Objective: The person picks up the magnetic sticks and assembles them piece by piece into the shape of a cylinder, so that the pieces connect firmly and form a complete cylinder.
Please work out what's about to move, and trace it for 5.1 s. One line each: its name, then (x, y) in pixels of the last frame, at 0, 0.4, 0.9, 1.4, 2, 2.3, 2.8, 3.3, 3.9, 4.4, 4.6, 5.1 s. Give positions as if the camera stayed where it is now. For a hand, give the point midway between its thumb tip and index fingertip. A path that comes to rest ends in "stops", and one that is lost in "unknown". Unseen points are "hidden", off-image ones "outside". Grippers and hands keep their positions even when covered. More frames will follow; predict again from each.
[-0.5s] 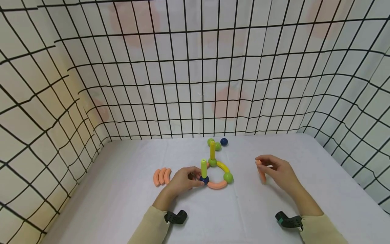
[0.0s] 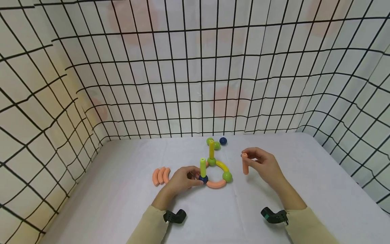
pink straight magnetic stick: (245, 164) (232, 160) (227, 164) (227, 165) (227, 165) (227, 165) (228, 166) (228, 165) (228, 165) (236, 165) (242, 166) (247, 166)
magnetic ring assembly with upright sticks: (215, 174) (215, 174) (215, 174) (215, 174) (215, 174) (215, 174) (215, 174) (215, 174) (216, 174) (223, 173) (228, 174) (232, 174)
right hand: (245, 156) (233, 153) (228, 156) (228, 159) (229, 167) (228, 171) (229, 172) (227, 174) (229, 176) (237, 177) (242, 177) (246, 176)

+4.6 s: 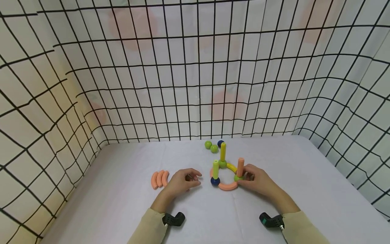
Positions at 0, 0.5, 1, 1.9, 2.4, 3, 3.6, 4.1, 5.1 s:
green magnetic ball: (208, 145) (208, 145) (208, 145) (208, 145) (207, 146) (205, 146) (217, 136) (226, 139) (227, 140)
left hand: (204, 179) (203, 174) (207, 155) (215, 146) (212, 146) (208, 145) (221, 135) (229, 138) (231, 139)

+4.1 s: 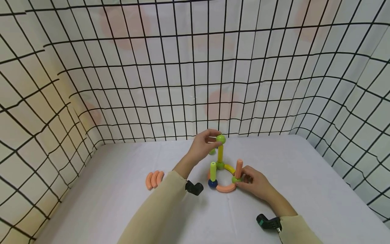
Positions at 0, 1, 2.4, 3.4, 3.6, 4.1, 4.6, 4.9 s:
left hand: (225, 138) (226, 140) (214, 147) (215, 152) (215, 152) (210, 149) (211, 149) (212, 152)

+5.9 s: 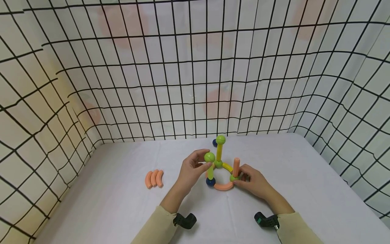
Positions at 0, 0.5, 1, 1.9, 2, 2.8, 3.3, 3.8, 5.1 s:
pink straight magnetic stick: (236, 167) (235, 167) (231, 168) (222, 171) stops
magnetic ring assembly with upright sticks: (222, 175) (221, 175) (218, 175) (209, 178) stops
green magnetic ball: (221, 140) (219, 140) (216, 140) (208, 143) stops
green magnetic ball: (210, 158) (208, 158) (204, 158) (193, 161) stops
left hand: (214, 157) (210, 159) (206, 167) (199, 177) stops
right hand: (235, 178) (235, 179) (231, 179) (223, 182) (222, 181) (222, 181) (224, 164) (211, 159) (208, 160)

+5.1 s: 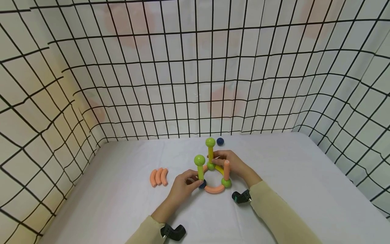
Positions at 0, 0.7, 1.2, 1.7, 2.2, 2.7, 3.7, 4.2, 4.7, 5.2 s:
left hand: (205, 178) (205, 178) (205, 178) (206, 178) (204, 177) (171, 166) (154, 171) (155, 172) stops
right hand: (213, 159) (212, 159) (212, 159) (213, 160) (214, 159) (230, 158) (212, 172) (206, 176) (203, 178) (203, 178)

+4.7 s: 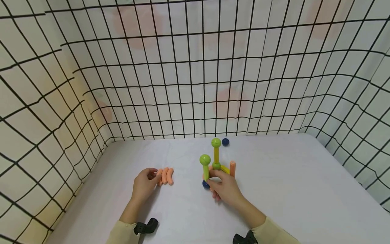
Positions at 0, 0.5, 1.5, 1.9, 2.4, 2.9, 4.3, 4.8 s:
green magnetic ball: (216, 142) (216, 142) (210, 144) stops
pink curved magnetic stick: (160, 176) (159, 176) (157, 168) (172, 164) (187, 153) (194, 154) stops
left hand: (162, 173) (161, 174) (163, 165) (176, 163) (191, 149) (197, 149) stops
right hand: (209, 177) (209, 178) (208, 181) (207, 183) (207, 183) (208, 183) (219, 155) (212, 138)

